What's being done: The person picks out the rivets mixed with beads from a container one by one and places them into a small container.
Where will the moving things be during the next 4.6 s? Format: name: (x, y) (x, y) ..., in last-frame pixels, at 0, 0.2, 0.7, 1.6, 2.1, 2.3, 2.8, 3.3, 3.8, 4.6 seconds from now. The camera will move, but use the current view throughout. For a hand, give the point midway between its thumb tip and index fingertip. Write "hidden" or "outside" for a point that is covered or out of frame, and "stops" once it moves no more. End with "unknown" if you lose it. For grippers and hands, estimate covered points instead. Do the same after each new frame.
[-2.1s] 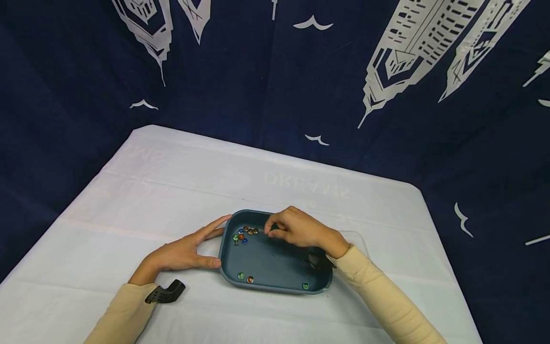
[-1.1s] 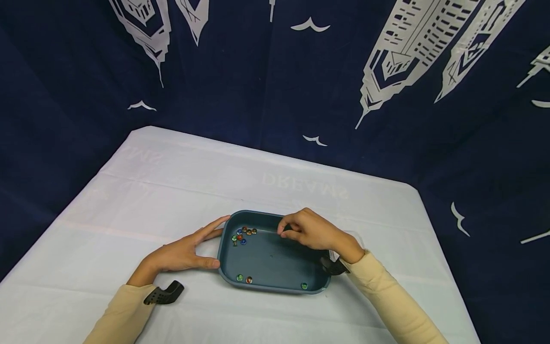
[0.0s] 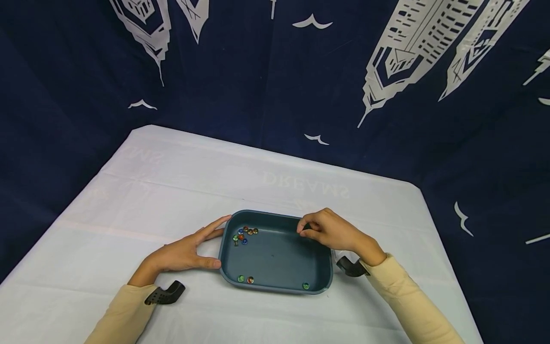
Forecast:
small metal rivet: (299, 233) (302, 233) (314, 230) (332, 235) (337, 238) (338, 239) (338, 239) (337, 254) stops
right hand: (305, 234) (308, 234) (319, 231) (339, 236) (344, 239) (345, 240) (345, 240) (341, 240) (334, 239) (321, 237)

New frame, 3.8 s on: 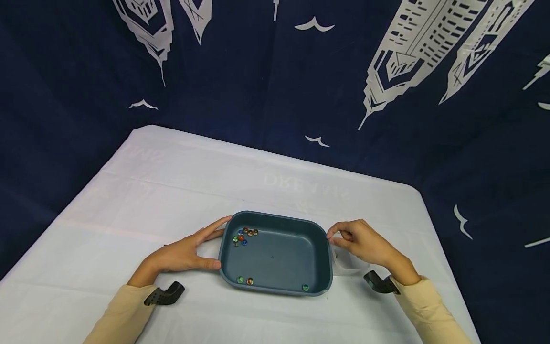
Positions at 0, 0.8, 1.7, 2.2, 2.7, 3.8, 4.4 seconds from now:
right hand: (334, 241) (321, 239) (302, 240) (294, 240) (280, 241) (244, 244) (241, 246)

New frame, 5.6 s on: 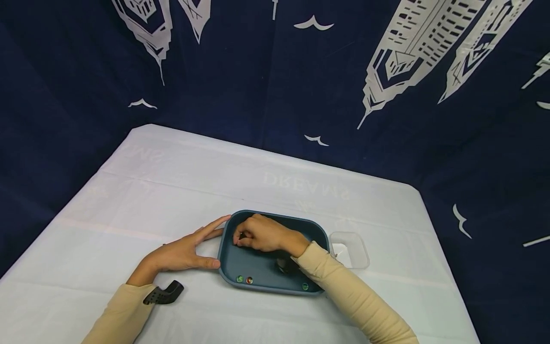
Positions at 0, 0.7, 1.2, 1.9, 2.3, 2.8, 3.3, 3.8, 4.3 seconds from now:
small metal rivet: (236, 244) (244, 242) (256, 241) (281, 239) (295, 238) (318, 236) (335, 240) (344, 245) (342, 246)
green glass bead: hidden (232, 242) (238, 278) stops
right hand: (241, 244) (250, 242) (261, 241) (287, 239) (300, 239) (324, 237) (343, 242) (350, 248) (354, 241)

